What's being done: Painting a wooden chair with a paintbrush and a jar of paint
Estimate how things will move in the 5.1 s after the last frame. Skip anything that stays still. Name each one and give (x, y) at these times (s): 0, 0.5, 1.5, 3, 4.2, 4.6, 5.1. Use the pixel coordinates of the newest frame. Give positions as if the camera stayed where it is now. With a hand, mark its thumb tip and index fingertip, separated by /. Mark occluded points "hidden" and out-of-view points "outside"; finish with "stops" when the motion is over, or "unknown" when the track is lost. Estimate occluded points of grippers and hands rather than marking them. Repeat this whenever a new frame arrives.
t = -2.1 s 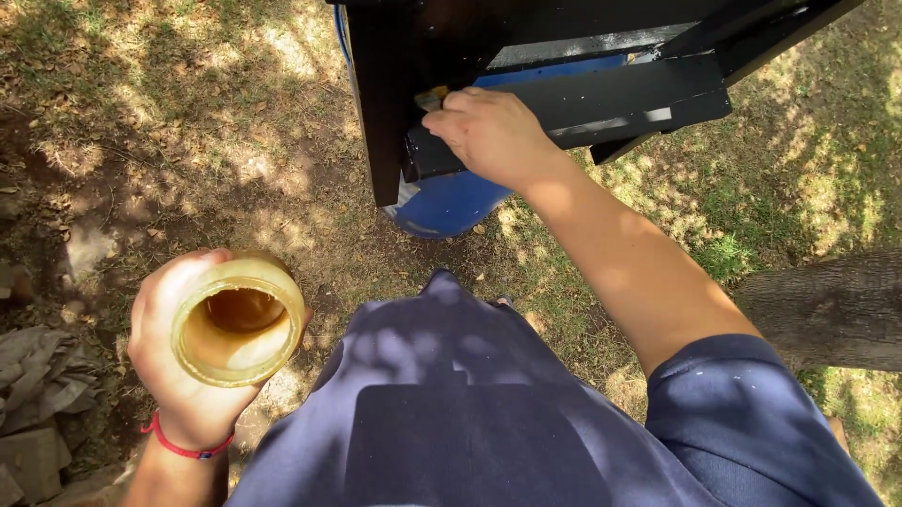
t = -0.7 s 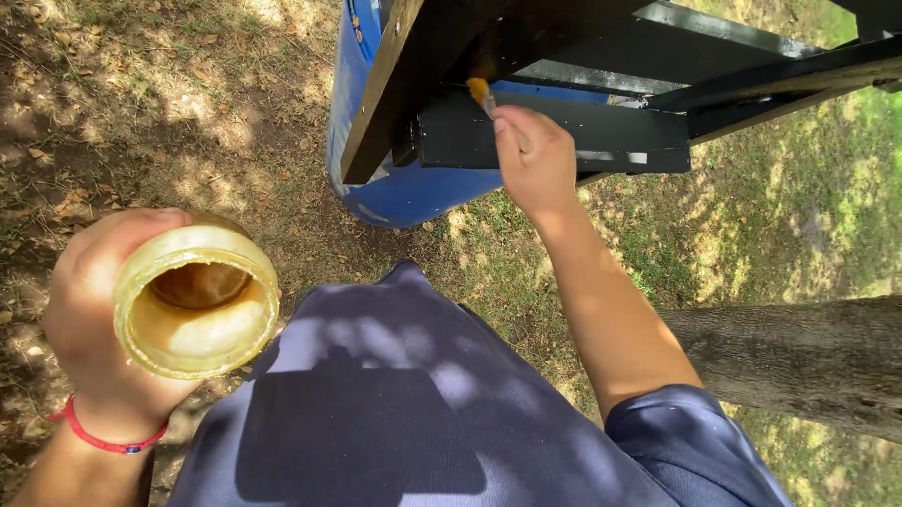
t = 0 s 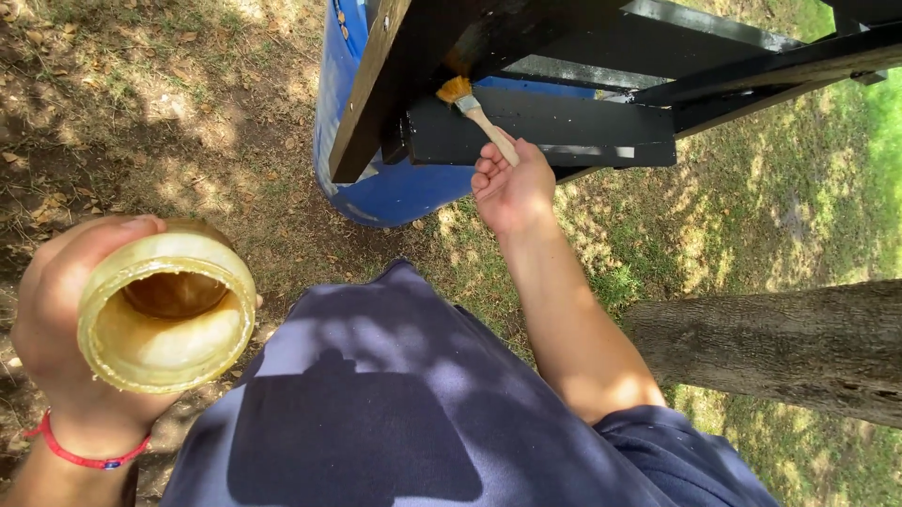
small wooden-handled paintbrush: (482, 120) (474, 123) (469, 109) (465, 107) (508, 95) (528, 97) (455, 102)
open jar of amber paint: (169, 304) (216, 293) (411, 330) (280, 282) (272, 262) (279, 246) (266, 241)
left hand: (234, 304)/(150, 235) (283, 311)/(192, 228) (451, 313)/(380, 277) (337, 288)/(265, 215) (333, 265)/(261, 193) (323, 266)/(255, 174) (308, 240)/(244, 171)
right hand: (514, 147)/(490, 135) (473, 141)/(464, 124) (467, 113)/(452, 112) (466, 128)/(468, 149) (507, 119)/(501, 135) (523, 124)/(506, 138) (455, 112)/(446, 126)

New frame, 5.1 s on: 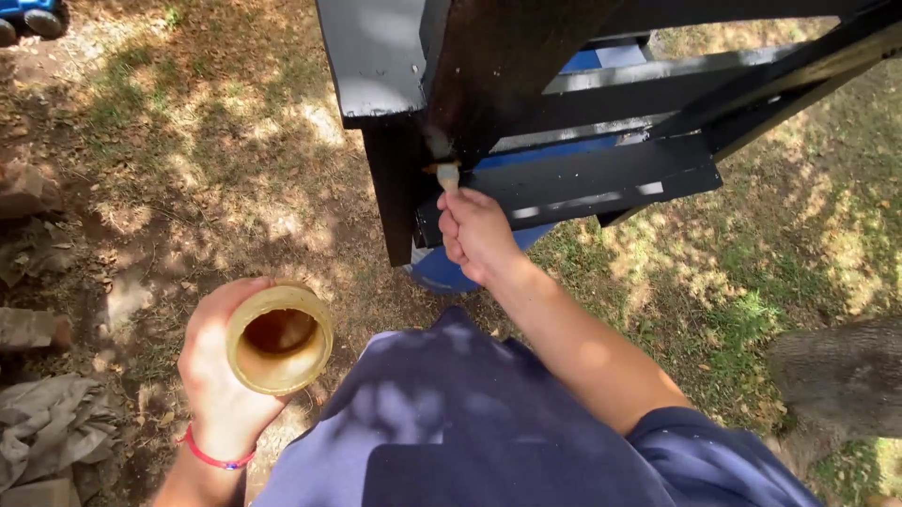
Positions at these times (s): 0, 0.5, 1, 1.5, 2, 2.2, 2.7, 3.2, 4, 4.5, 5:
small wooden-handled paintbrush: (450, 187) (445, 201) (513, 63) (464, 201) (616, 68) (490, 165) (493, 189) (522, 189) (625, 188) (618, 137) (587, 117)
open jar of amber paint: (280, 337) (294, 344) (289, 348) (296, 341) (297, 327) (297, 332) (285, 336) (301, 333) (361, 335) (333, 347) (315, 339)
left hand: (317, 330)/(259, 289) (331, 341)/(272, 296) (330, 347)/(267, 296) (323, 342)/(281, 290) (327, 330)/(288, 280) (328, 327)/(290, 283) (332, 338)/(273, 290) (356, 344)/(304, 285) (390, 340)/(357, 284) (375, 343)/(330, 298) (361, 352)/(305, 287)
right hand: (453, 194)/(445, 208) (450, 209)/(442, 226) (523, 104)/(492, 138) (469, 207)/(458, 221) (604, 109)/(565, 139) (496, 174)/(481, 194) (490, 199)/(482, 205) (521, 198)/(513, 209) (655, 220)/(654, 203) (663, 165)/(663, 157) (603, 134)/(603, 126)

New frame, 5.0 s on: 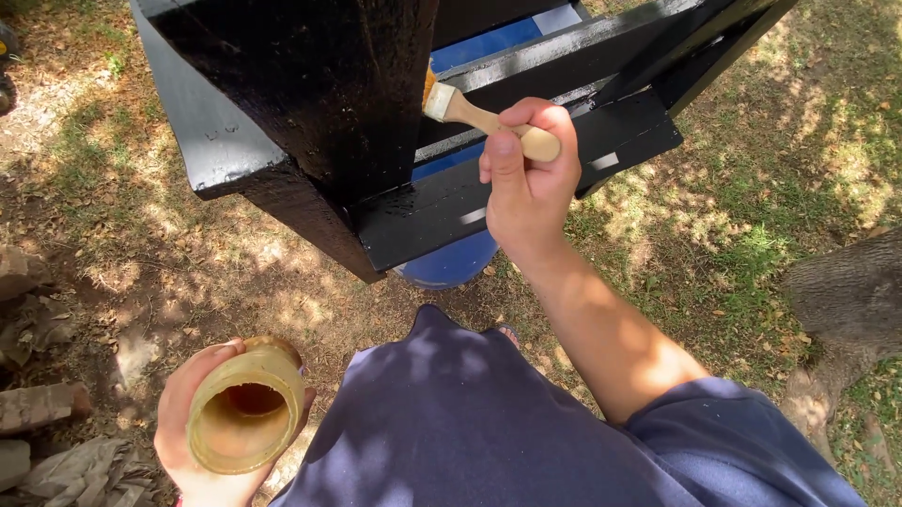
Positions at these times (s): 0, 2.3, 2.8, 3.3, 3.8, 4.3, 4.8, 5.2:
small wooden-handled paintbrush: (479, 118) outside outside (653, 12) (586, 39) (605, 50) (704, 12) outside
open jar of amber paint: (249, 406) hidden hidden (265, 364) (268, 371) (274, 376) (286, 378) (286, 383)
right hand: (496, 136)/(503, 123) outside/(674, 7) outside/(667, 6) (637, 0)/(634, 31) (599, 24)/(584, 36) (614, 35)/(606, 51) (698, 3)/(678, 23) outside/(683, 10)

